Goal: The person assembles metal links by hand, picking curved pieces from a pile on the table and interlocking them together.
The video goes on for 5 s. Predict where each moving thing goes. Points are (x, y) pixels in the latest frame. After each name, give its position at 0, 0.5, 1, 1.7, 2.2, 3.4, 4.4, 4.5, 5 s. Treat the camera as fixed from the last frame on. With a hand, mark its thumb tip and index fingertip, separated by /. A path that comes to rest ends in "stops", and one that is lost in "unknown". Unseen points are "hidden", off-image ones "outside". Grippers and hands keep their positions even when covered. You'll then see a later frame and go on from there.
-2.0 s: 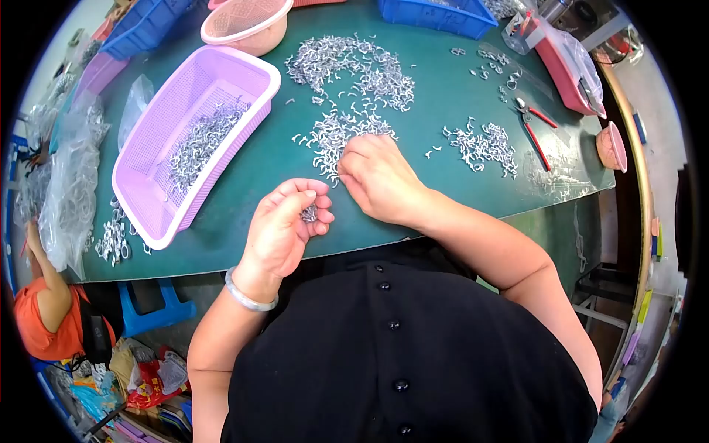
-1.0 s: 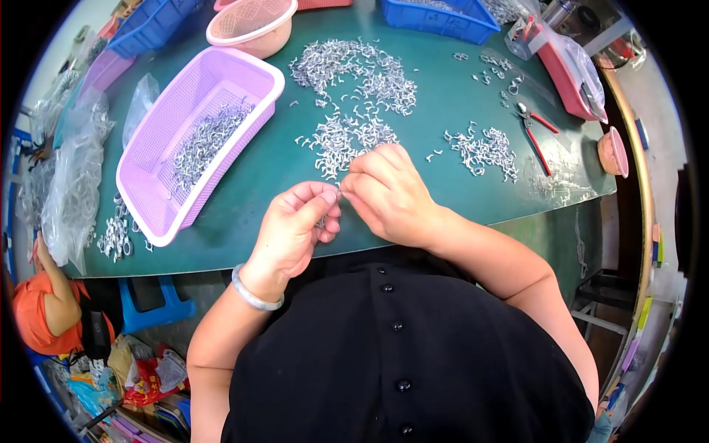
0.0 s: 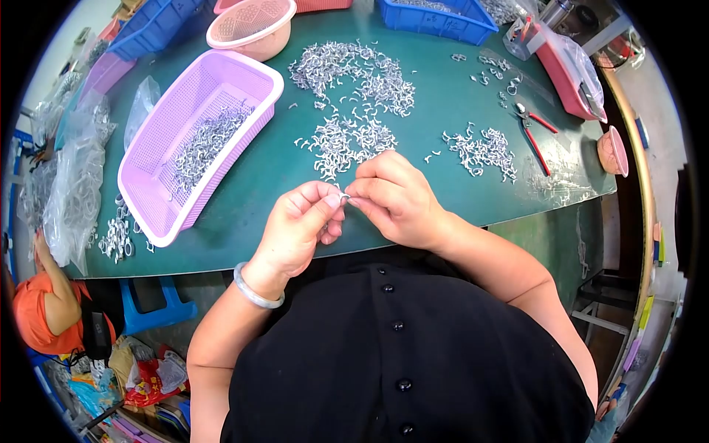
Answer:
bunch of curved metal pieces: hidden hidden (298, 215) (296, 218) (296, 220) (315, 224) (311, 220) (311, 220) (314, 215)
curved silver metal piece: (345, 196) (369, 184) hidden hidden hidden hidden hidden hidden hidden
curved silver metal piece: hidden hidden (337, 190) (337, 190) (335, 196) (332, 199) (320, 205) (320, 205) hidden
left hand: (338, 195)/(340, 201) (333, 191)/(340, 196) (300, 189)/(312, 189) (299, 193)/(310, 193) (299, 196)/(312, 192) (321, 196)/(326, 199) (312, 195)/(318, 201) (313, 195)/(319, 202) (310, 190)/(328, 194)
right hand: (358, 202)/(358, 193) (382, 188)/(384, 181) (419, 177)/(422, 172) (348, 189)/(346, 186) (344, 193)/(342, 189) (368, 175)/(364, 171) (356, 172)/(351, 167) (354, 173)/(350, 168) (350, 177)/(351, 175)

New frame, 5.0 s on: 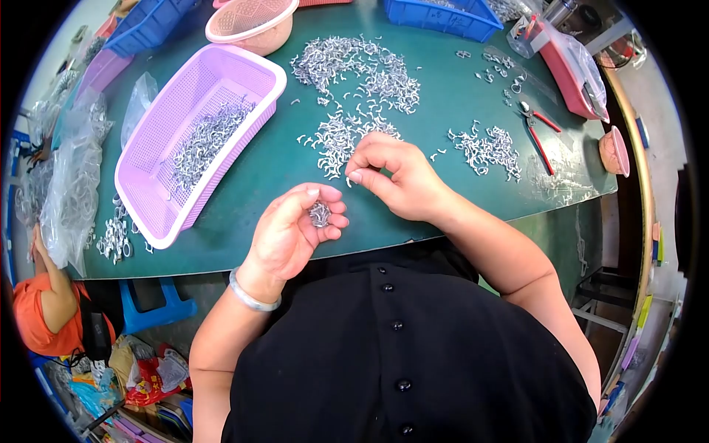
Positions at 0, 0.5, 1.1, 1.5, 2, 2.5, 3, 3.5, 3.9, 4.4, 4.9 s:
bunch of curved metal pieces: (319, 215) (328, 221) (328, 225) (320, 221) (314, 212) (317, 217) (286, 203) hidden hidden hidden hidden
curved silver metal piece: (348, 181) (347, 191) (337, 195) (331, 195) (318, 196) hidden hidden hidden hidden hidden hidden
curved silver metal piece: hidden hidden hidden hidden hidden hidden hidden hidden (366, 179) (362, 180) (353, 191)
left hand: (315, 189)/(333, 194) (333, 194)/(346, 196) (335, 194)/(343, 202) (324, 194)/(333, 199) (314, 201)/(317, 198) (316, 195)/(324, 197) (281, 173)/(298, 170) (185, 153)/(188, 129) (262, 182)/(268, 169) (321, 200)/(325, 198) (349, 196)/(358, 199)
right hand: (356, 175)/(357, 174) (355, 189)/(355, 183) (370, 175)/(368, 171) (364, 186)/(363, 179) (361, 186)/(361, 182) (367, 188)/(367, 183) (488, 145)/(491, 144) (370, 166)/(365, 162) (376, 175)/(373, 174) (374, 181)/(373, 178) (371, 185)/(371, 171)

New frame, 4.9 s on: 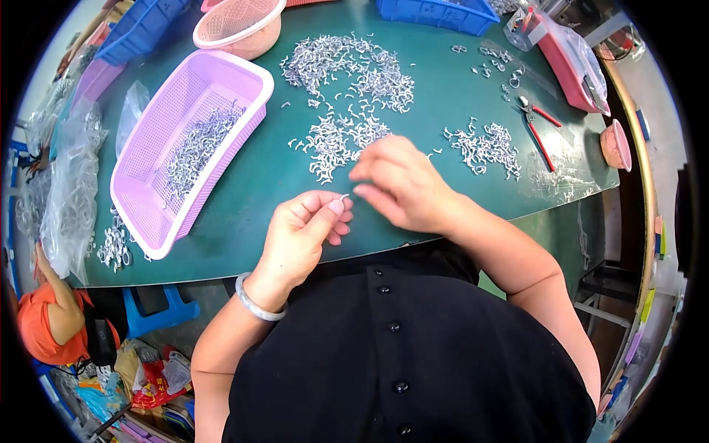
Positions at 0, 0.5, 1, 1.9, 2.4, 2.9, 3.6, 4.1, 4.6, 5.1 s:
bunch of curved metal pieces: hidden hidden hidden (320, 226) (323, 226) hidden hidden hidden hidden (339, 208)
curved silver metal piece: hidden (372, 170) (373, 170) (376, 178) (372, 179) (369, 193) hidden hidden hidden hidden
curved silver metal piece: hidden hidden hidden hidden hidden hidden (377, 169) (378, 169) (372, 174) (367, 182)
left hand: (340, 202)/(350, 205) (324, 197)/(338, 205) (321, 202)/(332, 206) (328, 196)/(336, 199) (335, 197)/(339, 201) (355, 186)/(360, 191) (381, 216)/(379, 209) (350, 197)/(347, 195) (343, 192)/(347, 188) (345, 182)/(356, 183)
right hand: (362, 191)/(361, 177) (382, 172)/(379, 165) (385, 171)/(383, 170) (387, 178)/(387, 176) (381, 176)/(383, 176) (377, 188)/(379, 187) (391, 170)/(391, 166) (393, 167)/(390, 164) (386, 172)/(385, 170) (380, 182)/(384, 178)

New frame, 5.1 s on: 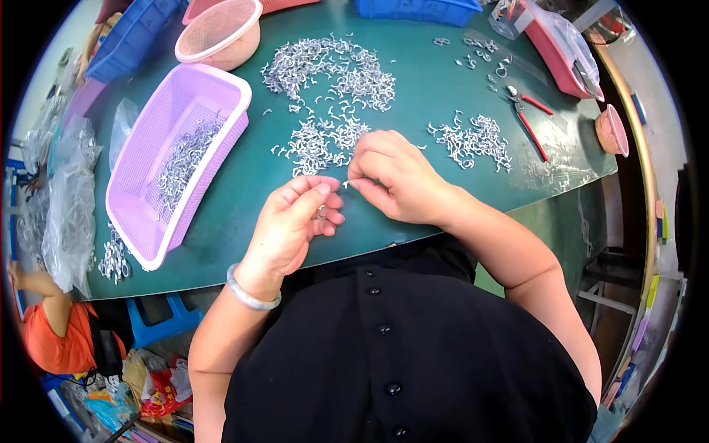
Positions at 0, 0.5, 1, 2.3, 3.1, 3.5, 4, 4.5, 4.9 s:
curved silver metal piece: (346, 185) (330, 193) hidden hidden hidden hidden hidden hidden hidden
curved silver metal piece: hidden (350, 172) (348, 174) (330, 195) hidden hidden hidden hidden hidden
curved silver metal piece: hidden hidden hidden (355, 173) (346, 182) (341, 186) (336, 188) (336, 189) (315, 197)
curved silver metal piece: hidden hidden hidden hidden hidden (349, 175) (341, 189) (343, 191) (347, 190)
left hand: (325, 186)/(335, 186) (323, 189)/(329, 198) (321, 195)/(326, 193) (323, 193)/(329, 195) (339, 187)/(344, 190) (337, 185)/(341, 193) (334, 191)/(340, 199) (333, 191)/(339, 198) (309, 193)/(320, 190)
right hand: (360, 183)/(363, 180) (364, 168)/(360, 168) (360, 173)/(360, 171) (372, 167)/(366, 167) (358, 179)/(359, 174) (362, 171)/(364, 167) (352, 187)/(338, 181) (350, 187)/(343, 182) (357, 187)/(358, 185)

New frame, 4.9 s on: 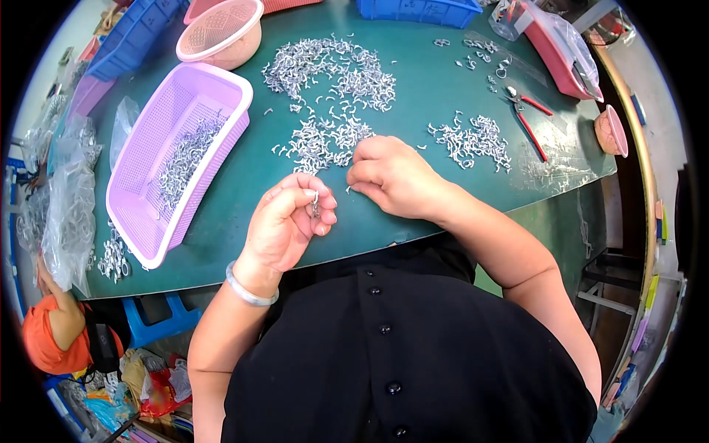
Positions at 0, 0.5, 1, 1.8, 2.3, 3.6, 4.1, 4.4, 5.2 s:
bunch of curved metal pieces: (314, 208) (316, 211) (320, 214) (310, 210) (322, 215) (315, 211) (316, 213) (317, 213) (324, 221)
curved silver metal piece: hidden hidden (347, 177) (344, 176) (339, 193) hidden hidden hidden hidden
curved silver metal piece: hidden hidden hidden hidden hidden (357, 180) (358, 187) (358, 186) (341, 194)
left hand: (310, 192)/(321, 189) (320, 184)/(330, 186) (327, 185)/(330, 191) (315, 186)/(322, 186) (329, 185)/(336, 196) (318, 194)/(326, 189) (321, 193)/(329, 190) (324, 191)/(331, 190) (334, 191)/(341, 198)
right hand: (358, 186)/(358, 184) (356, 181)/(357, 182) (360, 173)/(355, 170) (355, 178)/(355, 176) (351, 195)/(351, 189) (368, 176)/(369, 176) (373, 183)/(369, 179) (371, 185)/(367, 181) (366, 184)/(363, 181)

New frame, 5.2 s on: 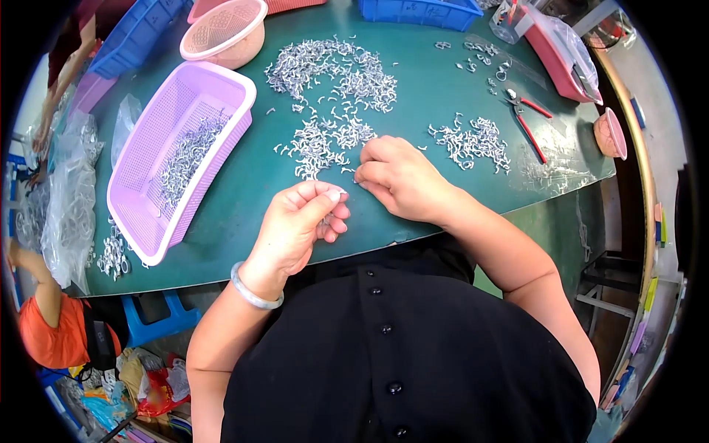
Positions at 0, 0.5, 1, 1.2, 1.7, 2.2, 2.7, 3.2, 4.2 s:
curved silver metal piece: (357, 183) (360, 185) (351, 191) (344, 189) (332, 191) hidden hidden hidden hidden
curved silver metal piece: hidden hidden hidden hidden (362, 176) (354, 183) (346, 188) (340, 193) hidden
right hand: (367, 184)/(364, 181) (370, 184)/(367, 181) (363, 199)/(361, 187) (366, 180)/(364, 169) (373, 173)/(369, 169) (365, 185)/(364, 178) (369, 173)/(367, 169) (357, 174)/(359, 169) (361, 169)/(356, 160)

